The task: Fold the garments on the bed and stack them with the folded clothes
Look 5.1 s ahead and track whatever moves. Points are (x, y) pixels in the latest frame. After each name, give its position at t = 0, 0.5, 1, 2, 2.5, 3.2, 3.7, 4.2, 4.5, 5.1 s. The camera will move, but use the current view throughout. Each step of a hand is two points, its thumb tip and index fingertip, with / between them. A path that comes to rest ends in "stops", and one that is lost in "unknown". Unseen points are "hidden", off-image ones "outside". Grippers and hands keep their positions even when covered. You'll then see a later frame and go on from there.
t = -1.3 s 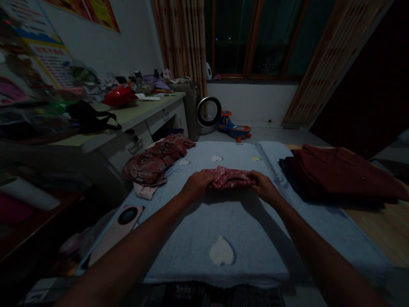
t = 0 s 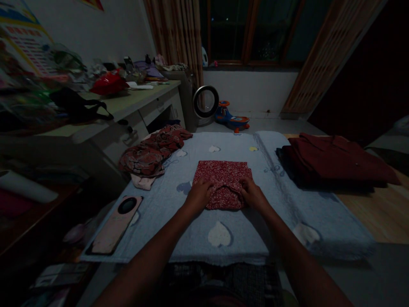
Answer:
left hand: (211, 188)/(215, 184) (234, 192)/(238, 189) (234, 193)/(236, 191) (196, 183)/(196, 177) unknown
right hand: (240, 187)/(238, 183) (241, 187)/(239, 181) (239, 199)/(238, 196) (211, 207)/(205, 192) (213, 205)/(208, 195) (214, 202)/(208, 199) (232, 195)/(226, 189) (250, 182)/(246, 179) (253, 172)/(250, 172) (252, 168)/(249, 168)

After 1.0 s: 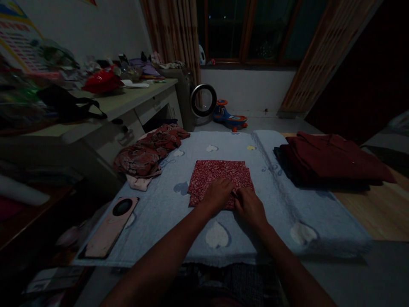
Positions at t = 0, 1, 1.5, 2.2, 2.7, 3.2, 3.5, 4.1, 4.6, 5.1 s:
left hand: (232, 193)/(234, 191) (194, 183)/(193, 177) unknown
right hand: (237, 199)/(235, 196) (209, 207)/(203, 192) (210, 206)/(206, 195) (211, 202)/(206, 199) (230, 195)/(223, 189) (248, 181)/(243, 179) (251, 171)/(248, 172) (249, 168)/(247, 168) (228, 173)/(227, 164) (226, 176)/(233, 165)

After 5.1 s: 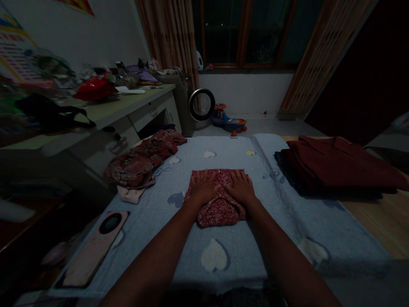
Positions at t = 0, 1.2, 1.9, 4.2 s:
left hand: (220, 186)/(214, 174) (221, 186)/(219, 174) (217, 185)/(218, 175) (204, 190)/(203, 188)
right hand: (224, 184)/(231, 172) (225, 185)/(228, 173) (224, 185)/(221, 175) (238, 184)/(236, 183)

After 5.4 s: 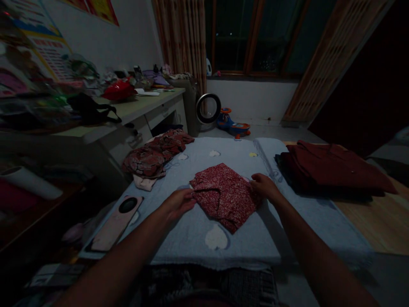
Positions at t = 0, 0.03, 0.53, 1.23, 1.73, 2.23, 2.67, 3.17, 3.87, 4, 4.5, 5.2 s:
red floral shirt: (227, 195) (227, 195) (226, 195) (226, 195) (224, 200) (223, 201) (223, 201) (224, 197) (223, 195) (223, 193) stops
left hand: (194, 190)/(194, 190) (196, 194)/(197, 194) (212, 196)/(211, 193) (209, 194)/(208, 180) (200, 188)/(199, 190) (209, 214)/(207, 214) (203, 202)/(203, 198) (196, 182)/(198, 182) (207, 192)/(205, 185) (205, 187)/(204, 181) (199, 183)/(194, 179) (195, 198)/(193, 190)
right hand: (250, 182)/(250, 179) (248, 180)/(248, 179) (234, 181)/(236, 181) (238, 178)/(235, 176) (243, 181)/(247, 178) (228, 178)/(227, 175) (230, 176)/(229, 174) (245, 186)/(245, 187) (240, 180)/(237, 179) (242, 182)/(239, 176) (246, 186)/(246, 184) (249, 194)/(254, 180)

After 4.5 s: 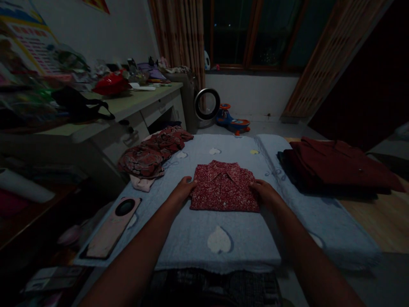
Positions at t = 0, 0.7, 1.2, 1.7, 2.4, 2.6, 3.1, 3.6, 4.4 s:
left hand: (200, 182)/(194, 178) (196, 199)/(193, 190) (192, 196)/(193, 200) (193, 199)/(194, 202) (194, 206)/(192, 211) (193, 202)/(191, 213) (195, 206)/(193, 213) (193, 205)/(196, 199) (221, 187)/(218, 175)
right hand: (248, 185)/(248, 183) (252, 193)/(257, 179) (212, 177)/(210, 174) (203, 172)/(201, 171) (205, 166)/(204, 165) (204, 168)/(203, 169) (198, 181)/(197, 173) (198, 183)/(196, 173) (252, 180)/(250, 177)

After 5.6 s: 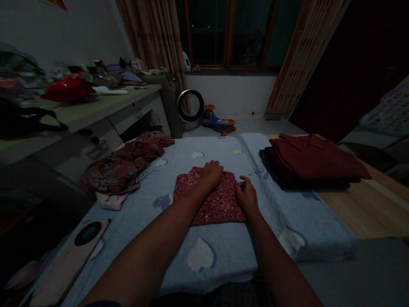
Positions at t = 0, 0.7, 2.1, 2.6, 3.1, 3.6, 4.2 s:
left hand: (219, 173)/(220, 173) (230, 178)/(232, 178) (227, 177)/(228, 175) (225, 175)/(226, 175) (220, 167)/(221, 161) (191, 174)/(195, 171) (185, 171)/(187, 164)
right hand: (238, 186)/(238, 177) (248, 203)/(241, 201) (248, 208)/(239, 208) (243, 208)/(240, 210) (243, 196)/(239, 198) (226, 171)/(225, 166) (228, 172)/(227, 169)

